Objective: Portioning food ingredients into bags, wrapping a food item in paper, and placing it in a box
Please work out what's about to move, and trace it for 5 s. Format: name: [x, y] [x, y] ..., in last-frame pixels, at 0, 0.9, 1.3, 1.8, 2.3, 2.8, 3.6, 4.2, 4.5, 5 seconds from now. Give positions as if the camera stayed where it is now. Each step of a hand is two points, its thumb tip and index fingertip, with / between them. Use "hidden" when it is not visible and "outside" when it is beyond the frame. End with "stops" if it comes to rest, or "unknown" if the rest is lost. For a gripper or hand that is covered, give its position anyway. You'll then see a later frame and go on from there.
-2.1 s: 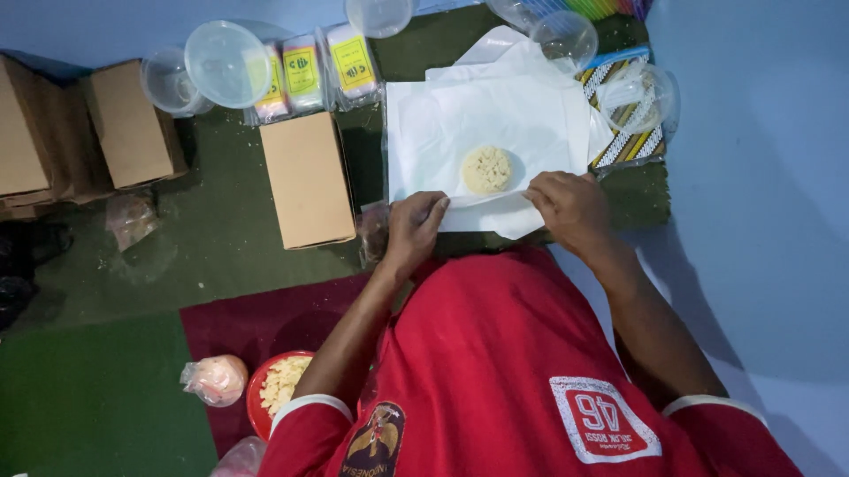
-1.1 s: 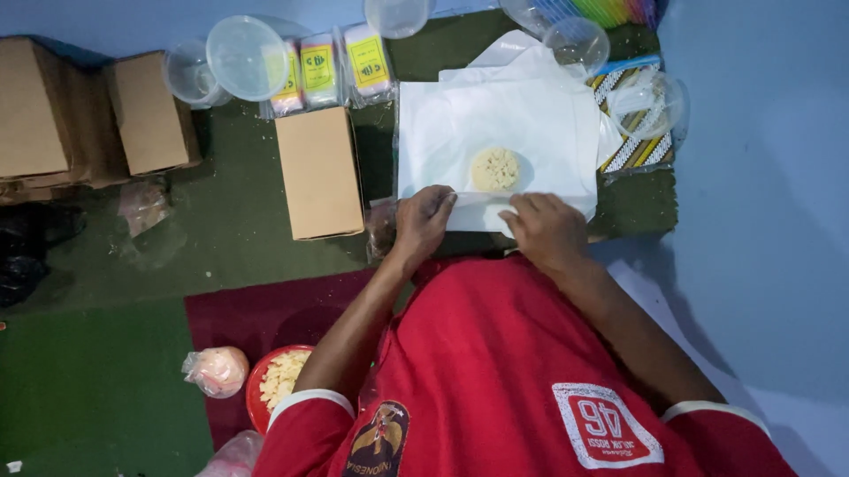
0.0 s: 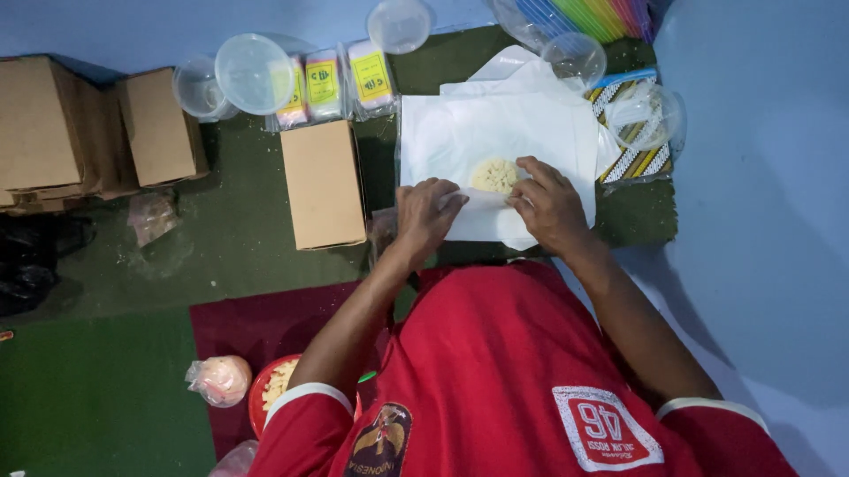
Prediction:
left hand: [463, 196]/[458, 191] [461, 189]/[448, 170] [507, 224]/[507, 197] [499, 225]/[501, 195] [500, 224]/[501, 193] [498, 223]/[501, 192] [497, 218]/[500, 191] stops
right hand: [512, 197]/[516, 193] [510, 187]/[516, 187] [510, 184]/[516, 184] [537, 165]/[546, 161] [576, 174]/[593, 171] [564, 199]/[563, 193] [565, 199]/[571, 196] [560, 177]/[586, 161] [560, 155]/[564, 168] [540, 144]/[553, 158]

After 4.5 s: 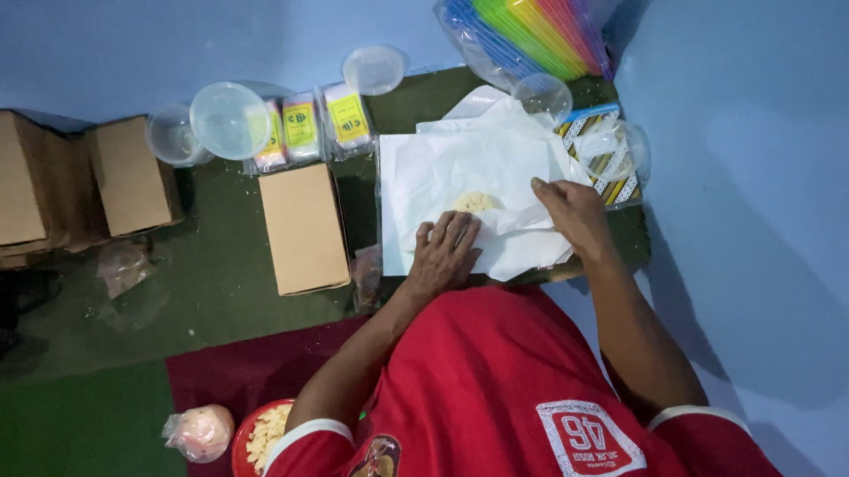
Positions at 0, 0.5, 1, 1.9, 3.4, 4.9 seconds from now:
right hand: [537, 186]/[541, 197] [517, 177]/[530, 189] [503, 160]/[507, 155] [472, 173]/[464, 168] [488, 222]/[488, 223] [489, 227]/[496, 237]

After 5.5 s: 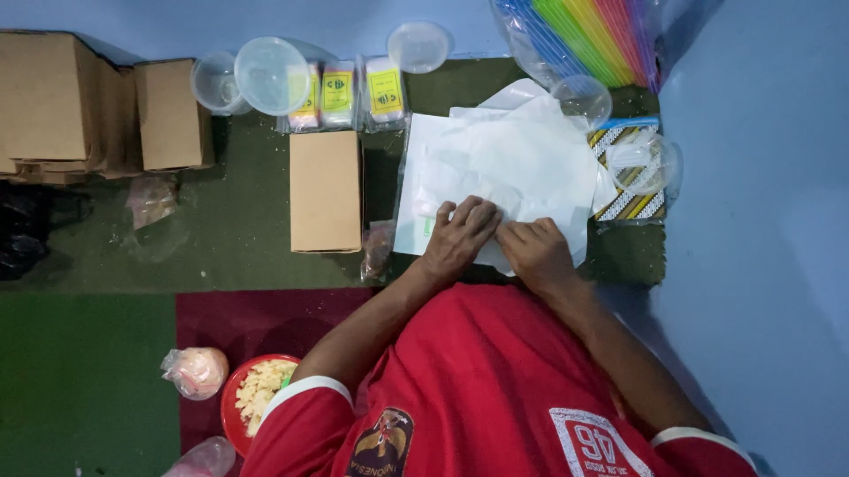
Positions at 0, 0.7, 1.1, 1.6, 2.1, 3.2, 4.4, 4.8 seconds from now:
left hand: [493, 224]/[503, 215] [485, 226]/[497, 216] [486, 228]/[498, 219] [490, 226]/[500, 218] [491, 227]/[502, 218] [486, 227]/[497, 218] [485, 228]/[483, 210] [482, 227]/[484, 208]
right hand: [504, 233]/[498, 230] outside [615, 242]/[621, 220] [506, 239]/[516, 218] [511, 237]/[520, 210] [532, 217]/[549, 207] [506, 182]/[506, 183] [501, 195]/[504, 187]

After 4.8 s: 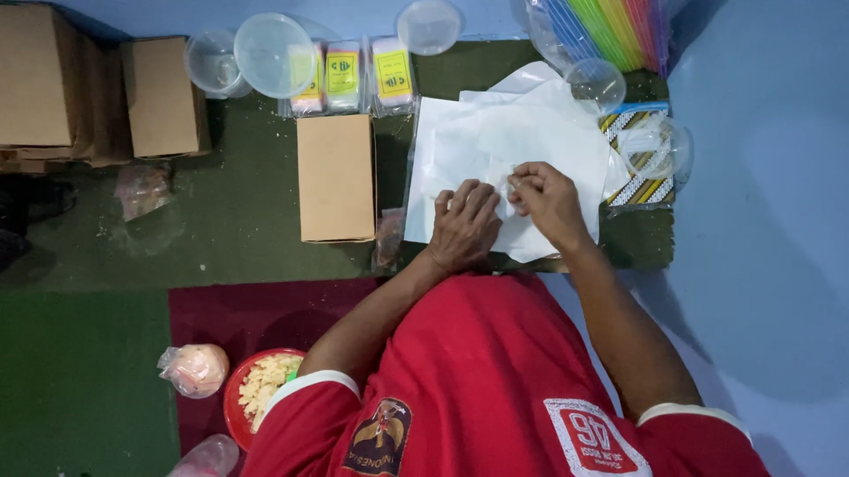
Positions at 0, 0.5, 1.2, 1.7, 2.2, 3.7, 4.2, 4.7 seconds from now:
left hand: [496, 215]/[500, 195] [494, 213]/[502, 194] [502, 219]/[509, 202] [507, 235]/[518, 212] [506, 234]/[518, 212] [511, 234]/[513, 202] [509, 225]/[510, 201] [485, 204]/[499, 193]
right hand: [513, 181]/[516, 174] [540, 188]/[538, 166] [548, 211]/[536, 184] [547, 213]/[531, 204] [541, 208]/[523, 199] [498, 174]/[497, 147] [523, 156]/[528, 149] [499, 190]/[495, 165]

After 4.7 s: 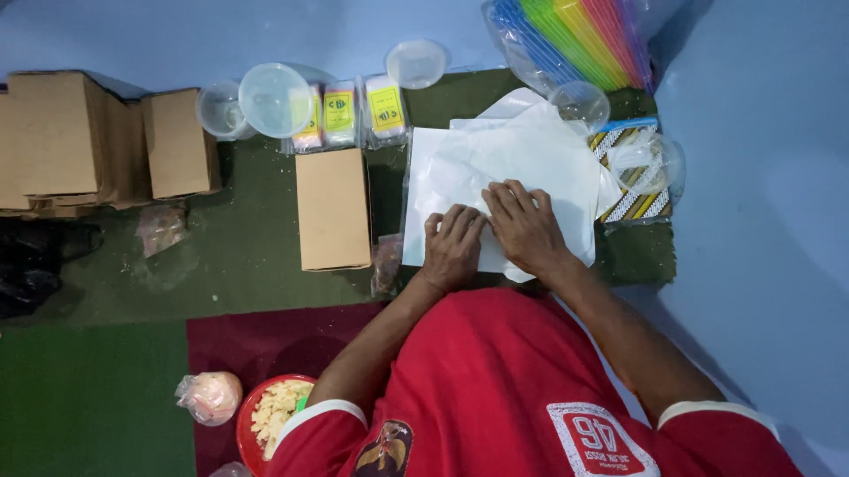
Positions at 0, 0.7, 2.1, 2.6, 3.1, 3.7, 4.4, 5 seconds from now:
white wrapping paper sheet: [474, 192] [463, 198] [460, 197] [461, 197] [464, 197] [471, 201] [491, 207] [513, 216]
left hand: [475, 227]/[488, 216] [450, 185]/[418, 160] [436, 188]/[424, 183] [447, 193]/[446, 173] [452, 186]/[436, 171] [452, 186]/[442, 180] [488, 190]/[482, 185] [500, 186]/[509, 197]
right hand: [489, 213]/[482, 190] [479, 218]/[473, 202] [478, 222]/[469, 210] [480, 224]/[467, 211] [476, 223]/[472, 212] [479, 222]/[496, 203] [496, 217]/[495, 206] [533, 200]/[534, 180]

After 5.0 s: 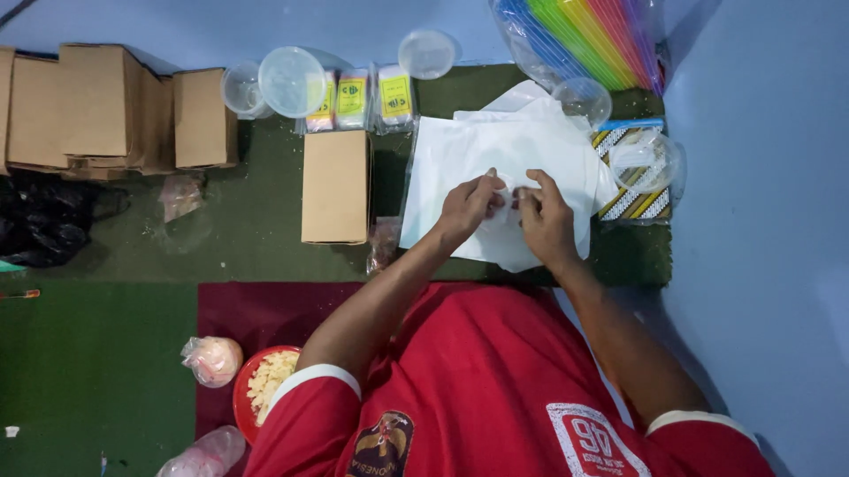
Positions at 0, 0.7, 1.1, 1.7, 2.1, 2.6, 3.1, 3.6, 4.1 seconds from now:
white wrapping paper sheet: [505, 205] [494, 204] [499, 204] [499, 202] [496, 202] [494, 201] [492, 201] [557, 145] [547, 149]
left hand: [493, 173]/[504, 187] [489, 203]/[486, 180] [496, 209]/[498, 179] [500, 219]/[492, 178] [503, 225]/[484, 179] [503, 232]/[480, 179] [502, 232]/[460, 173] [495, 224]/[475, 181] [492, 223]/[483, 197]
right hand: [527, 191]/[529, 171] [512, 200]/[511, 202] [526, 194]/[530, 186] [504, 203]/[511, 182] [489, 201]/[495, 172] [485, 207]/[497, 180] [485, 203]/[497, 191] [537, 171]/[537, 156] [532, 168]/[539, 151]

